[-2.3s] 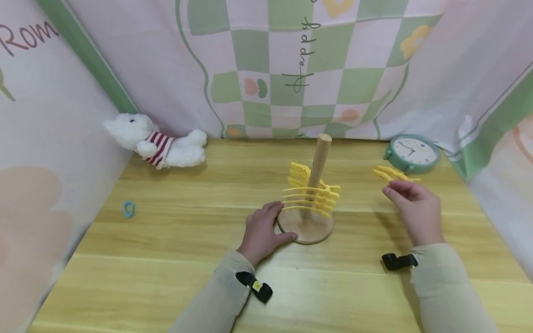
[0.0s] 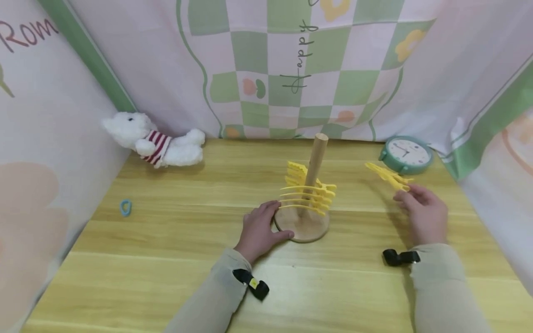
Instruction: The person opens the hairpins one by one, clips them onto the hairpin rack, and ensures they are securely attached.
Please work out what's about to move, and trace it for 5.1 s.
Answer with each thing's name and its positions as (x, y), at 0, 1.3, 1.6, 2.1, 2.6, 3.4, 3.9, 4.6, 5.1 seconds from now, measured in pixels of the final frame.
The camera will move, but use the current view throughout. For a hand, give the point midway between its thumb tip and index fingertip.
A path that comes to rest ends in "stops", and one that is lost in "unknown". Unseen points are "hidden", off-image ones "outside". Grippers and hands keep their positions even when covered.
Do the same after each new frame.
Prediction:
yellow hair clip: (387, 176) (349, 178) (341, 175) (322, 171) (312, 172) (313, 174) (317, 175) (318, 174) (309, 176)
right hand: (409, 188) (376, 195) (366, 192) (348, 184) (341, 185) (345, 185) (348, 181) (344, 187) (336, 189)

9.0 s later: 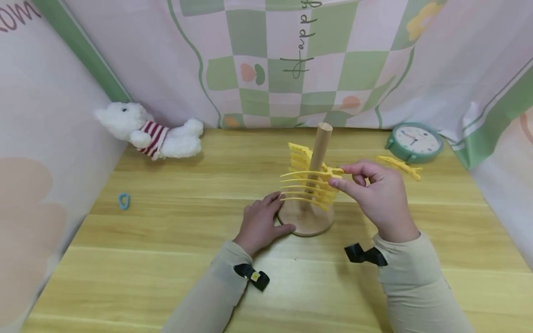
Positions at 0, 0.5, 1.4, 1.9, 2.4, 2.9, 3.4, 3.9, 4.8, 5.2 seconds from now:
yellow hair clip: (401, 165) (401, 165) (401, 165) (401, 165) (401, 165) (401, 165) (401, 165) (401, 165) (401, 166) (392, 175)
right hand: (345, 176) (346, 177) (347, 176) (351, 176) (369, 171) (391, 164) (418, 167) (430, 168) (423, 172) (418, 175)

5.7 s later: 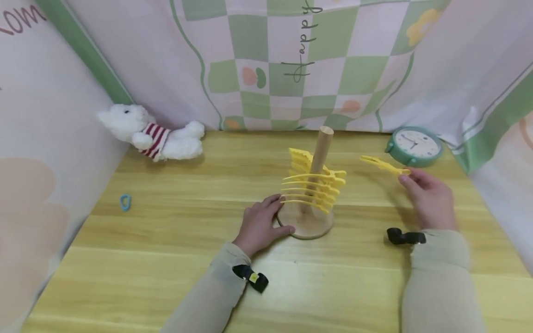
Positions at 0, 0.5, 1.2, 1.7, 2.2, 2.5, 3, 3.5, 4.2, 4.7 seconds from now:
yellow hair clip: (386, 166) (387, 151) (359, 155) (329, 160) (317, 162) (315, 161) (317, 162) stops
right hand: (412, 173) (412, 162) (390, 165) (361, 170) (349, 172) (348, 171) stops

